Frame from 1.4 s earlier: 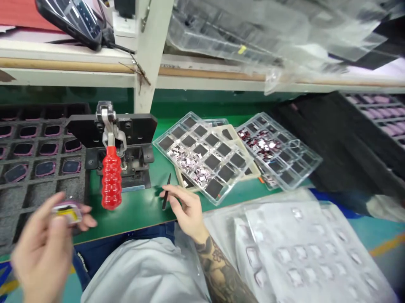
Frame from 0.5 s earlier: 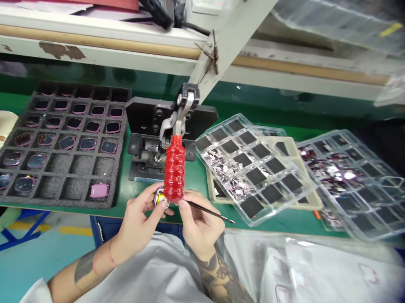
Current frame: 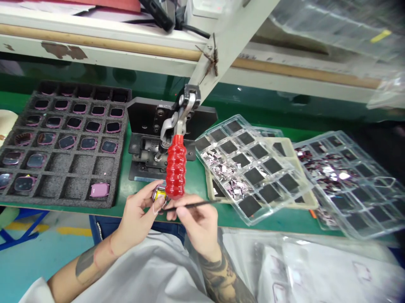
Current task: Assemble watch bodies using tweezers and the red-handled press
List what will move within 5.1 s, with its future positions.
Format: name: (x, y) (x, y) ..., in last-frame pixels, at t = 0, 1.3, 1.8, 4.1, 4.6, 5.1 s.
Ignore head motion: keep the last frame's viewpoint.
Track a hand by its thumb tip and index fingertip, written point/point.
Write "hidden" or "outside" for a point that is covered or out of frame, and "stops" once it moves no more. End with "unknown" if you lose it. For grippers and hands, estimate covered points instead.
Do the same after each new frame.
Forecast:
black tweezers: (190, 205) (186, 190) stops
purple watch body: (161, 195) (159, 197) (156, 197) hidden hidden (134, 193)
left hand: (163, 198)/(164, 182) (158, 199)/(159, 194) (156, 196)/(155, 189) unknown
right hand: (177, 207)/(175, 205) (222, 165)/(214, 161) (228, 160)/(220, 161) unknown

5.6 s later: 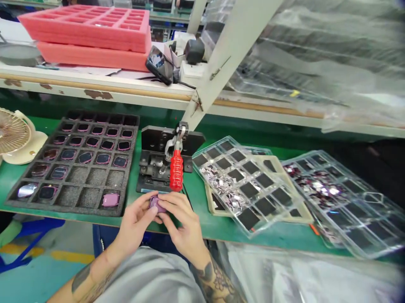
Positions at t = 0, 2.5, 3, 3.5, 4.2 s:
purple watch body: hidden (168, 194) (179, 202) stops
right hand: (162, 213)/(156, 203) (174, 202)/(175, 185) (182, 210)/(185, 192) (186, 210)/(186, 194) (186, 212)/(185, 197)

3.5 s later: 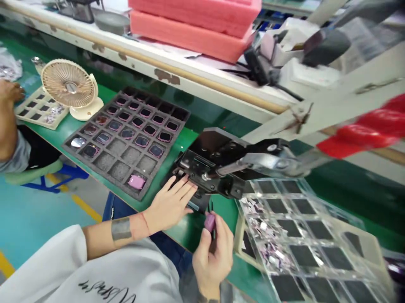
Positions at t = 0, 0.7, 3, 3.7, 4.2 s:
black tweezers: (211, 206) (211, 206) (219, 237) (218, 252) (195, 237)
purple watch body: (90, 151) (90, 151) (128, 180) (187, 211) (188, 215)
purple watch body: (209, 222) (207, 222) hidden (125, 171) (125, 171)
left hand: (194, 210)/(196, 188) (184, 189)/(193, 189) (132, 177)/(134, 165) (189, 213)/(187, 201) (181, 210)/(187, 202)
right hand: (206, 230)/(214, 214) (205, 232)/(212, 217) (224, 236)/(212, 223) (203, 233)/(207, 224) (182, 222)/(189, 212)

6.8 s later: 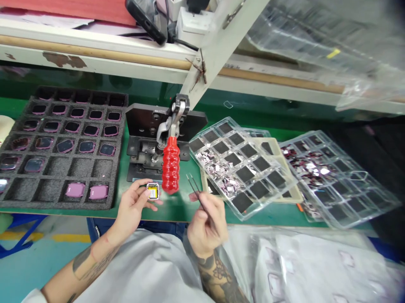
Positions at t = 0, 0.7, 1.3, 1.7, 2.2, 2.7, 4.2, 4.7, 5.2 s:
black tweezers: (202, 205) (189, 213) (189, 197) (203, 206) (283, 182) (190, 191) stops
purple watch body: (153, 191) (156, 197) (158, 198) (157, 196) (159, 194) (157, 197) hidden hidden (198, 214)
left hand: (153, 188)/(152, 182) (162, 198)/(161, 193) (163, 200)/(162, 188) (165, 197)/(161, 182) (160, 195)/(158, 185) (159, 201)/(157, 193) unknown
right hand: (199, 210)/(200, 197) (172, 206)/(170, 202) (177, 200)/(173, 198) (189, 203)/(189, 197) (261, 180)/(259, 176) (233, 168)/(224, 162) unknown

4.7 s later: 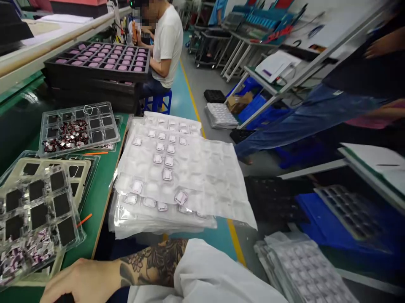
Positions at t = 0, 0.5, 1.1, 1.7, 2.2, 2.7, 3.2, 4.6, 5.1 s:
purple watch back cover: (181, 198) (181, 198) (181, 198) (185, 191) outside outside outside outside outside

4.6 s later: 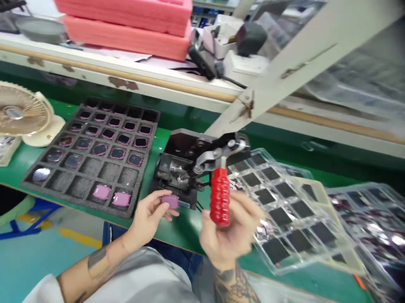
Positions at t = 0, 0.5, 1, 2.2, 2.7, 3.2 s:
red press handle: (220, 197) (312, 62) (261, 84) hidden hidden hidden
purple watch body: hidden (173, 184) (174, 183) (103, 192) hidden hidden
purple watch body: (170, 202) (165, 219) (165, 219) (171, 181) stops
purple watch back cover: hidden (173, 184) (174, 183) (103, 191) hidden hidden
purple watch back cover: (170, 201) (164, 218) (165, 218) (171, 181) stops
left hand: (171, 204)/(172, 194) (172, 228)/(167, 214) (166, 224)/(168, 209) (107, 190)/(108, 184) (93, 186)/(91, 174) (96, 197)/(94, 184)
right hand: (200, 208)/(210, 194) (253, 220)/(245, 167) (178, 189)/(170, 178) (183, 217)/(188, 202) unknown

